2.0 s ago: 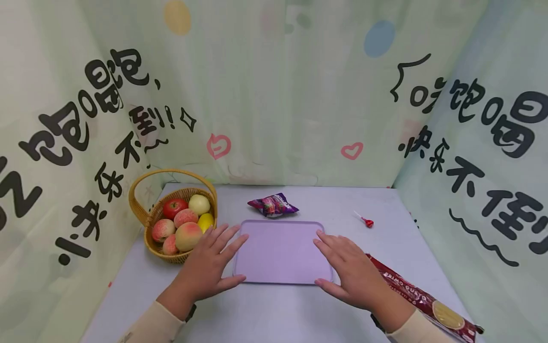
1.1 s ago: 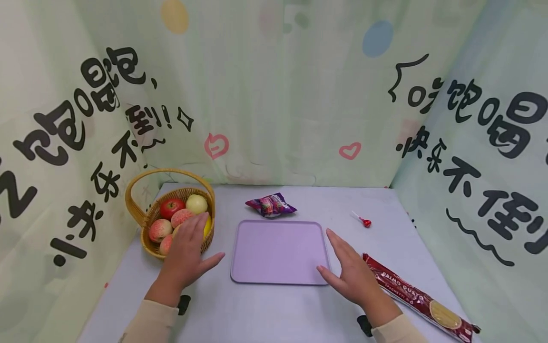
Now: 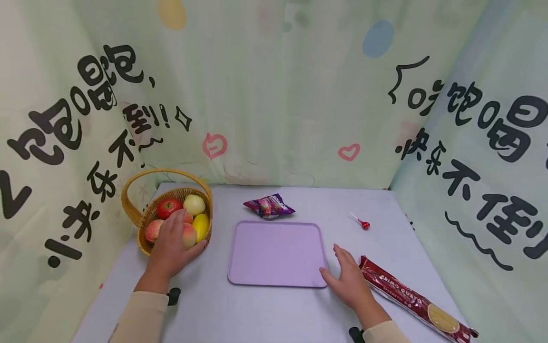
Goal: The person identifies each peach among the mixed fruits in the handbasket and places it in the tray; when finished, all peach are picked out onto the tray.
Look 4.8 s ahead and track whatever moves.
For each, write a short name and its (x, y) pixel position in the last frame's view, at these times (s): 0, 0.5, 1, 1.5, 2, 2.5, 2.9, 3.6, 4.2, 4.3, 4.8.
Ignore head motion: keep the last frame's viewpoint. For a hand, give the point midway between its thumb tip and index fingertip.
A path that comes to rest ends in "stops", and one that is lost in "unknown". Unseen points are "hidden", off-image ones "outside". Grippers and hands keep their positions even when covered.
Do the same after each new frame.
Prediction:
yellowish peach with pink blush: (185, 235) (185, 235) (185, 235) (185, 236) (185, 236) (185, 236) (185, 234) (200, 226) (221, 224) (224, 225) (234, 229)
left hand: (205, 225) (203, 226) (201, 226) (200, 229) (198, 232) (198, 232) (200, 229) (214, 222) (236, 220) (240, 220) (250, 224)
right hand: (333, 253) (334, 259) (333, 264) (331, 269) stops

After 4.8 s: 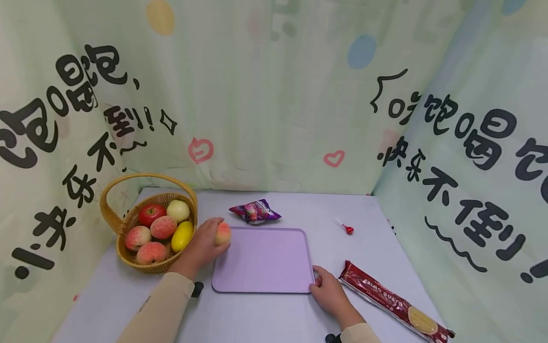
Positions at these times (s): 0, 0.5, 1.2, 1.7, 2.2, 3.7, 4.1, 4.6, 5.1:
yellowish peach with pink blush: (220, 234) (227, 238) (231, 240) (235, 241) (232, 241) (227, 241) stops
left hand: (236, 229) (242, 233) (247, 235) (251, 236) (247, 235) (230, 230) (215, 219) (197, 212) (187, 210)

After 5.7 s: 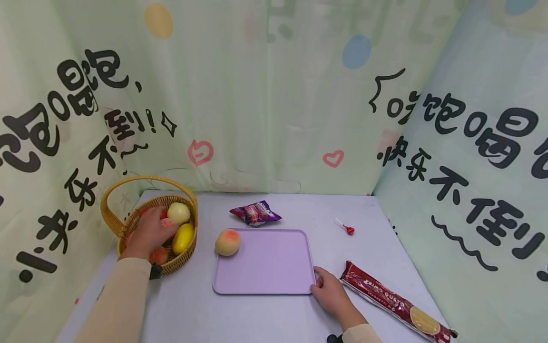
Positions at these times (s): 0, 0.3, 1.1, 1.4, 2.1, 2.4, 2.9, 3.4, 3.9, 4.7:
pink and cream speckled peach: (165, 227) (165, 227) (166, 229) (166, 229) (166, 227) (166, 226) (167, 223) (170, 219) (177, 217) (197, 217)
left hand: (182, 215) (181, 219) (181, 226) (182, 227) (180, 225) (179, 224) (181, 220) (184, 216) (191, 214) (210, 214)

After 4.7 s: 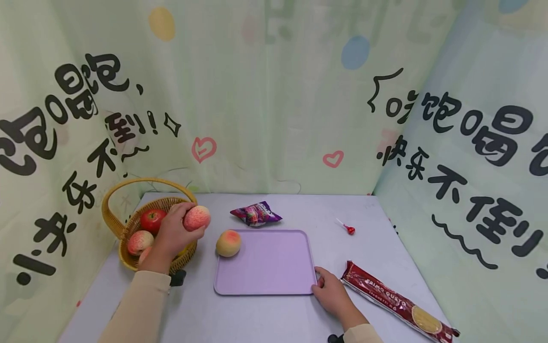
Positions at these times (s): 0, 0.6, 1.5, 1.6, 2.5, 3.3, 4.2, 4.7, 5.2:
pink and cream speckled peach: (196, 218) (217, 222) (242, 231) (245, 232) (258, 238) (263, 244) (267, 247) (266, 247) (262, 252)
left hand: (210, 215) (231, 219) (255, 231) (257, 232) (270, 237) (276, 241) (279, 243) (279, 243) (275, 244)

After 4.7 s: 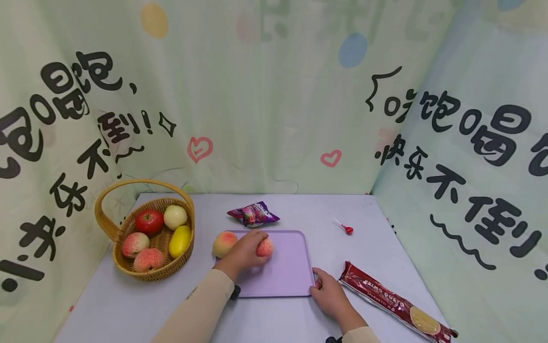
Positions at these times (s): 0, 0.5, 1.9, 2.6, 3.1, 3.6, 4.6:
pink and cream speckled peach: (263, 248) (259, 253) (263, 263) stops
left hand: (276, 244) (272, 245) (229, 233) (200, 230) (185, 233) (174, 238) (168, 248)

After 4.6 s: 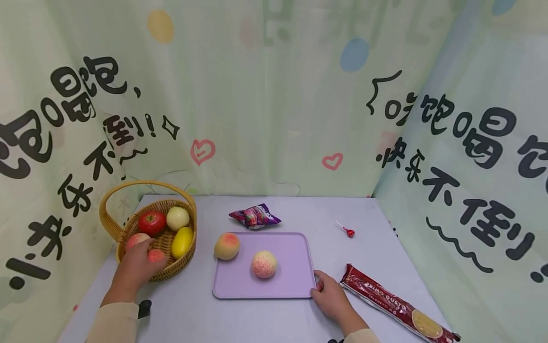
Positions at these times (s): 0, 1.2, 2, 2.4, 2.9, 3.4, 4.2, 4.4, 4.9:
reddish-pink peach: (152, 259) (153, 257) (154, 255) (156, 252) (161, 246) (171, 243) (195, 248) (203, 251) (218, 261)
left hand: (170, 248) (171, 251) (170, 249) (172, 248) (178, 242) (187, 237) (210, 243) (217, 246) (231, 255)

